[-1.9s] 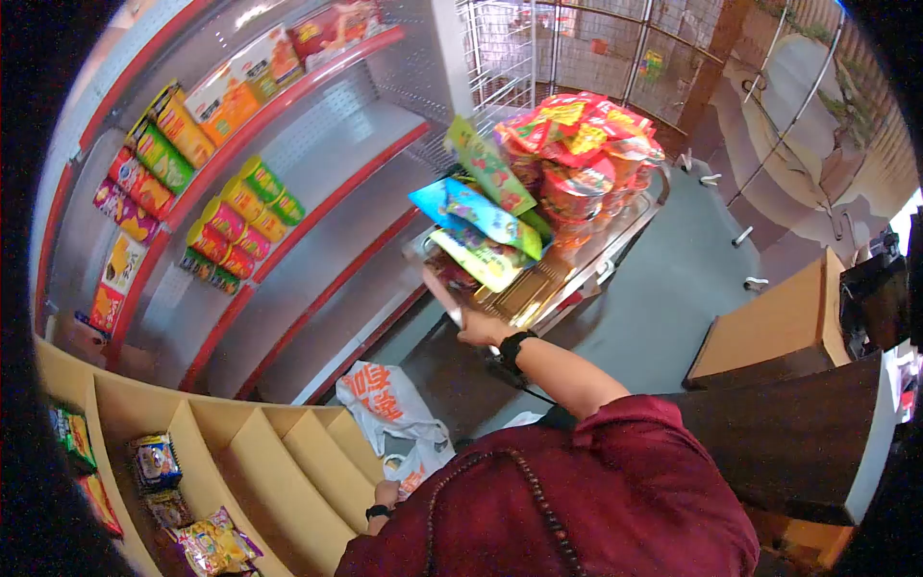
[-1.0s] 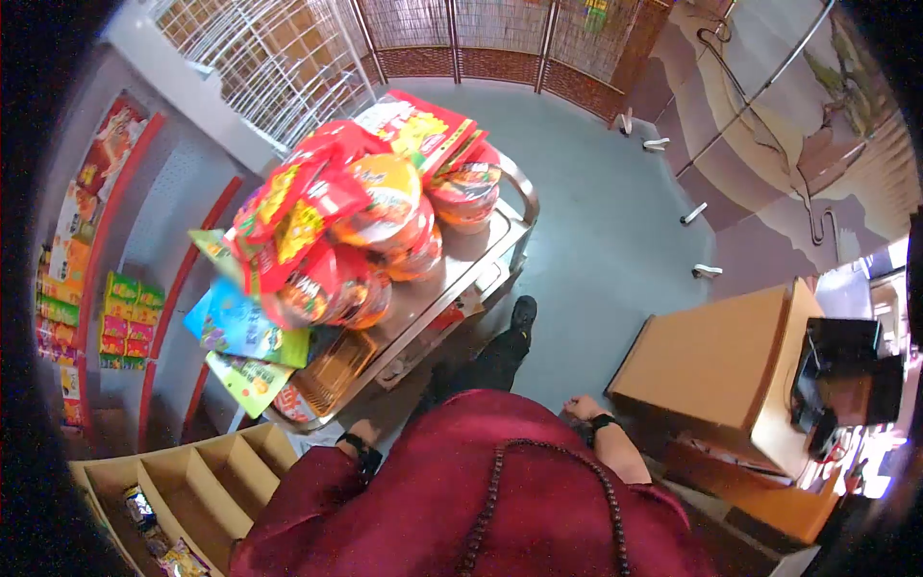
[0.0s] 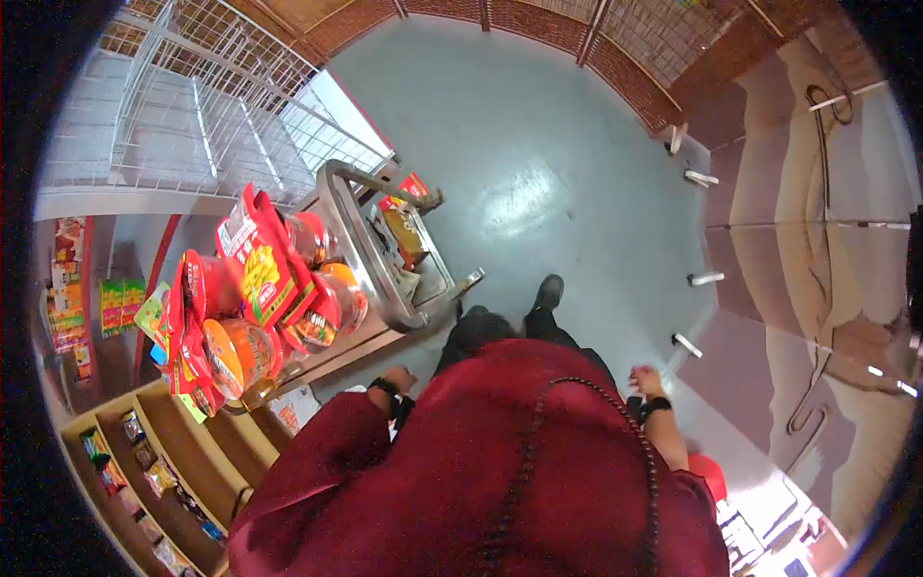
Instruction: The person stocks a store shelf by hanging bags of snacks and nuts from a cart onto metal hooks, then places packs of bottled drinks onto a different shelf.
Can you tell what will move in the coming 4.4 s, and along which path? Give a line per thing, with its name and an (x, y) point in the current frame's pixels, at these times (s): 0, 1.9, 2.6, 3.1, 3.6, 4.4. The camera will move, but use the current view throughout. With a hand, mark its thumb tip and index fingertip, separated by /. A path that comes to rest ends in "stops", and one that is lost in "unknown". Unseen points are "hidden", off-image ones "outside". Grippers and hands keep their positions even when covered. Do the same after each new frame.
red fries snack bag: (407, 192) (407, 192) (399, 197) (420, 113) (383, 20) outside
left hand: (410, 377)/(403, 382) (532, 242)/(537, 249) (543, 288)/(547, 295) (487, 237)/(498, 243) (400, 29)/(385, 31) outside
right hand: (627, 372)/(628, 372) (437, 113)/(438, 114) (412, 177)/(413, 180) (420, 106)/(424, 113) outside/(392, 13) outside

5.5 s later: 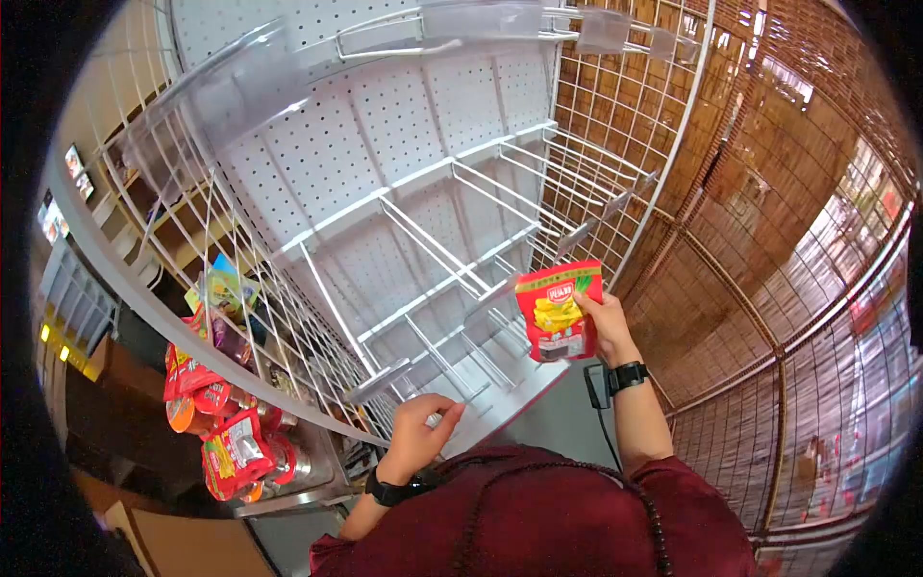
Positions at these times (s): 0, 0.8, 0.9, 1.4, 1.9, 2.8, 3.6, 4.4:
red fries snack bag: (560, 310) (550, 275) (546, 278) (546, 271) (548, 272) (526, 253) stops
left hand: (460, 407)/(455, 409) (524, 383)/(517, 387) (519, 392)/(512, 398) (499, 419)/(495, 426) (505, 425)/(501, 430) (430, 559)/(416, 552) outside (191, 569)/(185, 561)
right hand: (578, 295)/(574, 289) (566, 251)/(558, 251) (562, 253)/(555, 253) (564, 244)/(557, 242) (564, 241)/(556, 239) (569, 427)/(574, 425) (332, 567)/(329, 559) (222, 492)/(213, 478)

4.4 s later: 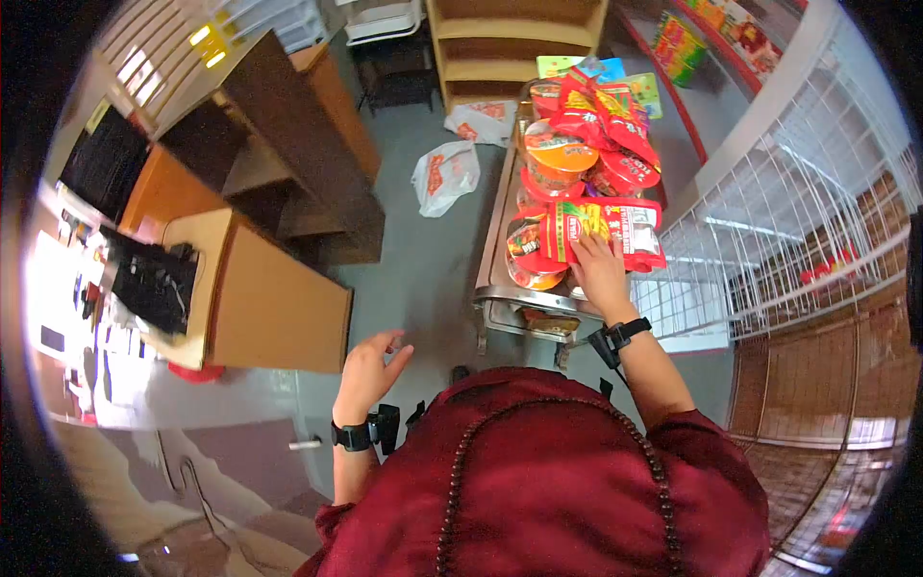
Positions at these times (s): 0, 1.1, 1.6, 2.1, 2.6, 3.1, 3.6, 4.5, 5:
red fries snack bag: (606, 245) (740, 406) (781, 425) (844, 364) (833, 292) (830, 276) (832, 269) (829, 260) (831, 250)
red fries snack bag: (603, 231) (717, 429) (772, 450) (820, 372) (822, 316) (829, 297) (835, 297) (829, 297) (836, 291)
left hand: (405, 351)/(397, 334) (731, 412)/(730, 404) (787, 429)/(793, 426) (832, 351)/(835, 352) (829, 296)/(829, 291) (829, 290)/(829, 283) (835, 288)/(834, 284) (828, 281)/(826, 275) (836, 288)/(836, 284)
right hand: (575, 264)/(577, 243) (756, 441)/(756, 432) (797, 459)/(799, 449) (860, 374)/(859, 370) (852, 293)/(849, 291) (850, 279)/(850, 272) (852, 274)/(853, 265) (853, 261)/(850, 256) (839, 282)/(842, 269)

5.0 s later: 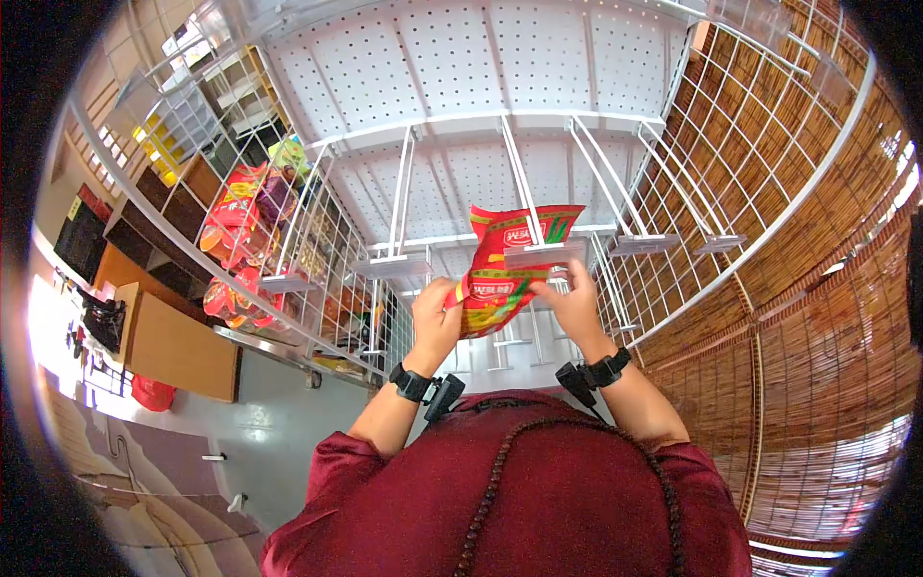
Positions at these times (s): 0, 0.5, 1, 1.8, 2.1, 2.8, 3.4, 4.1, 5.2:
red fries snack bag: (496, 300) (527, 295) (528, 281) (523, 262) stops
red fries snack bag: hidden hidden hidden hidden hidden (186, 234) (201, 206) (146, 249) (152, 256)
red fries snack bag: hidden hidden hidden hidden hidden (217, 205) (217, 205) (217, 205) (198, 199)
left hand: (458, 296)/(461, 288) (492, 256)/(502, 261) (489, 239)/(494, 255) (472, 314)/(466, 317) (383, 401)/(379, 390) (222, 442)/(222, 435) (178, 356)/(180, 354) (167, 259)/(172, 250) (165, 263)/(165, 249)
right hand: (536, 280)/(557, 251) (557, 257)/(556, 247) (555, 243)/(554, 232) (555, 286)/(561, 277) (544, 331)/(552, 327) (236, 359)/(236, 352) (225, 228)/(223, 204) (180, 265)/(168, 242) (200, 222)/(196, 209)

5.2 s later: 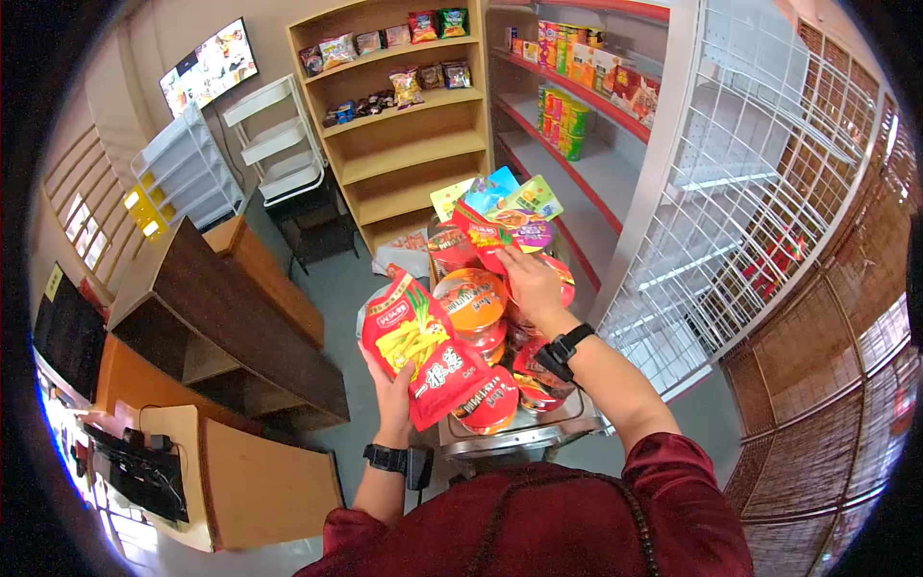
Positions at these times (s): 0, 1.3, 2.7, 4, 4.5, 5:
red fries snack bag: (423, 351) (843, 368) (809, 258) stops
red fries snack bag: (490, 239) (811, 410) (801, 275) (806, 267) stops
left hand: (408, 363)/(374, 339) (811, 381)/(806, 346) (783, 264)/(782, 268) (784, 257)/(786, 271) stops
right hand: (511, 276)/(502, 254) (819, 400)/(820, 392) (803, 253)/(803, 250) (807, 243)/(804, 240) stops

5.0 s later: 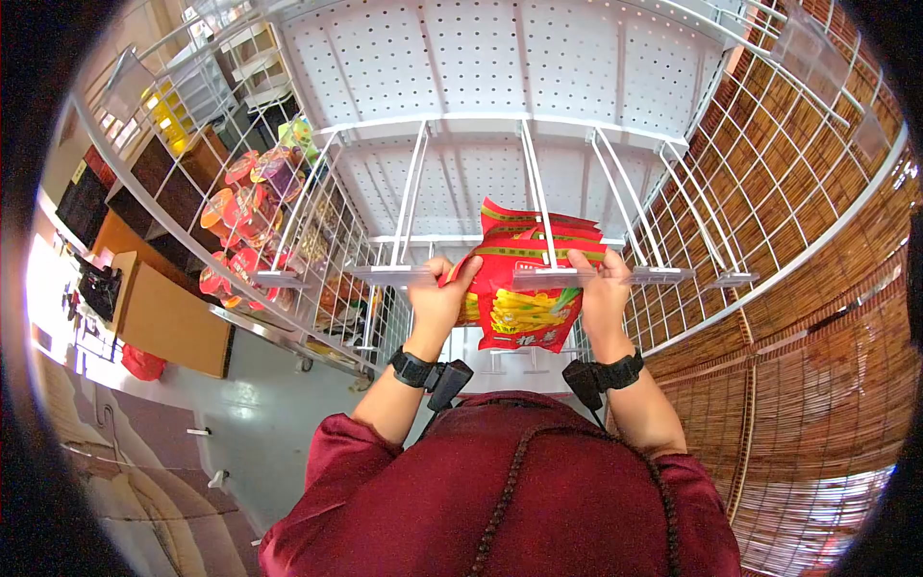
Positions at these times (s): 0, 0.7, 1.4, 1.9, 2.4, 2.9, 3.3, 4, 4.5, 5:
red fries snack bag: (467, 300) (426, 312) (521, 321) (532, 314) (537, 303) (537, 300) stops
red fries snack bag: (531, 297) (524, 285) (535, 255) (535, 255) (535, 255) (535, 255) (535, 255) (535, 255) (535, 255) hidden
left hand: (477, 260)/(455, 286) (393, 291)/(381, 311) (492, 285)/(483, 306) (497, 293)/(496, 291) (501, 265)/(501, 271) (503, 267)/(500, 263) (505, 288)/(492, 290) (329, 403)/(327, 403) (219, 444)/(224, 448) (182, 400)/(186, 404)
right hand: (570, 254)/(575, 244) (560, 258)/(571, 243) (574, 306)/(588, 286) (575, 287)/(578, 278) (584, 268)/(583, 260) (576, 268)/(591, 252) (552, 294)/(576, 255) (487, 366)/(495, 357) (274, 392)/(271, 387) (272, 265)/(278, 258)

